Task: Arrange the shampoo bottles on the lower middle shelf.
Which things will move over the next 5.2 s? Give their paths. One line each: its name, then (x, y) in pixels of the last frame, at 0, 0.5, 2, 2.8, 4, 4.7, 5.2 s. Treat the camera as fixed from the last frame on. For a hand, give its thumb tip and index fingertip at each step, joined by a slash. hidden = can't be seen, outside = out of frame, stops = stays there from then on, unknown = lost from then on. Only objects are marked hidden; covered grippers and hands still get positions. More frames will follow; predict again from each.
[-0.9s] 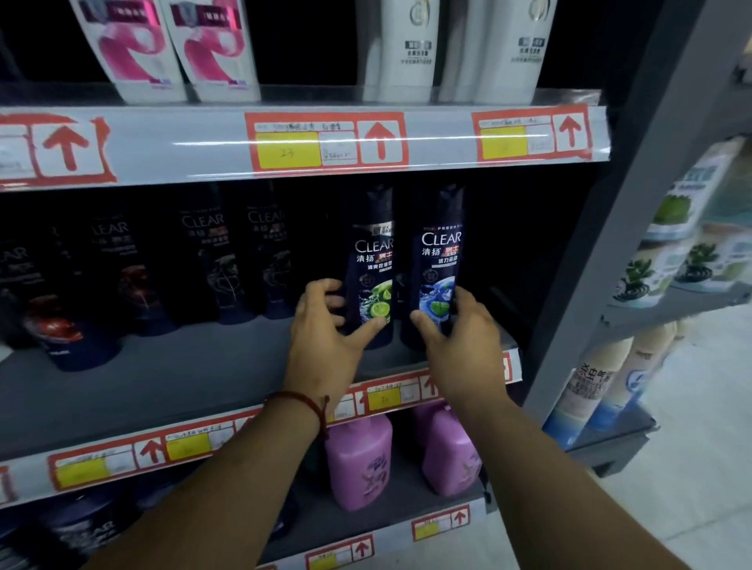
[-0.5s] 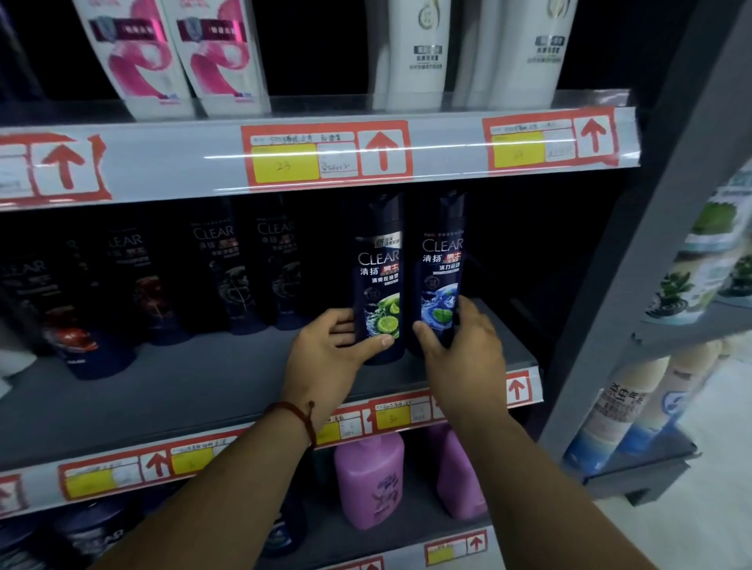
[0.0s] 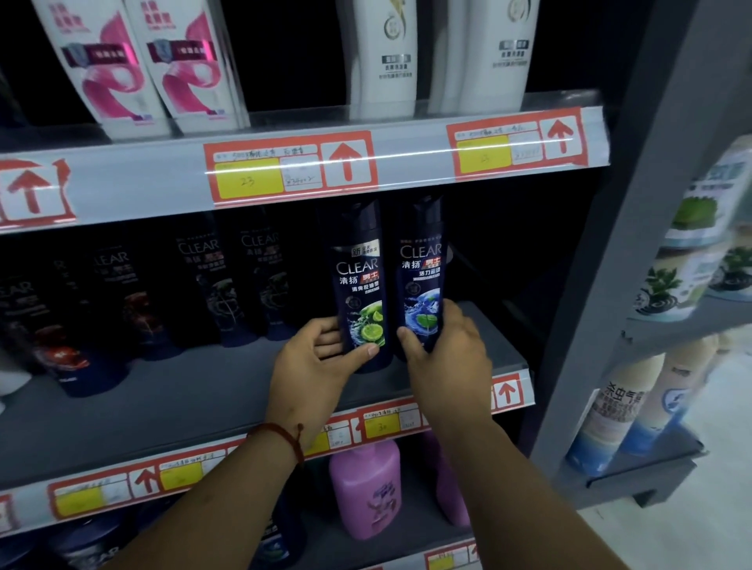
dark blue Clear shampoo bottle with blue label: (421, 279) (416, 281) (408, 291) stops
left hand: (378, 348)/(355, 321) (377, 350)/(345, 305) (314, 383)/(288, 337) (202, 394)/(191, 357) (236, 372)/(215, 328) (238, 367)/(214, 326) (158, 395)/(156, 346)
right hand: (405, 324)/(440, 298) (399, 326)/(433, 298) (380, 375)/(404, 319) (230, 377)/(266, 333) (267, 347)/(300, 315) (262, 347)/(296, 311) (201, 379)/(229, 322)

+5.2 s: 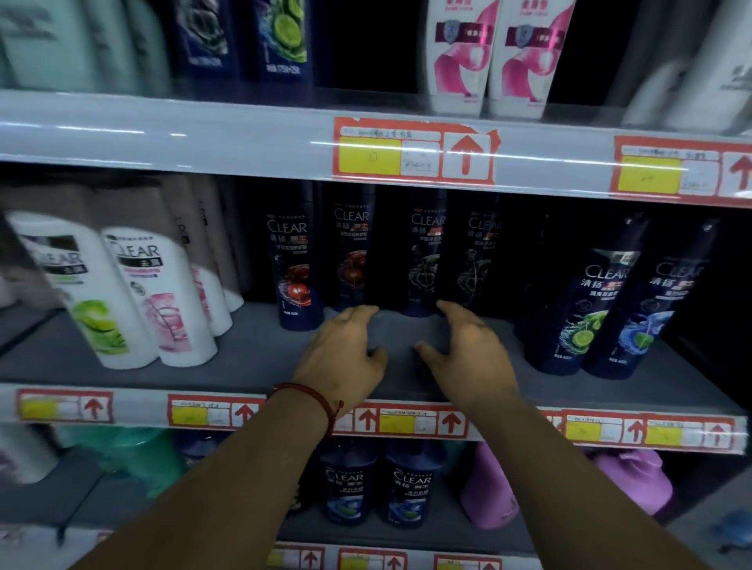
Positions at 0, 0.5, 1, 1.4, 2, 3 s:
white Clear shampoo bottle with green label: (76, 282) (76, 282) (76, 282) (76, 282) (96, 274) (127, 269)
white Clear shampoo bottle with pink label: (155, 280) (155, 280) (155, 280) (155, 280) (166, 276) (182, 277)
left hand: (382, 347)/(375, 301) (279, 354)/(273, 300) (292, 343)/(289, 291) (271, 339)/(269, 298) (107, 331)/(71, 311) (128, 322)/(97, 286)
right hand: (417, 342)/(441, 295) (301, 333)/(334, 293) (295, 342)/(325, 301) (295, 344)/(318, 302) (167, 339)/(201, 304) (160, 338)/(196, 310)

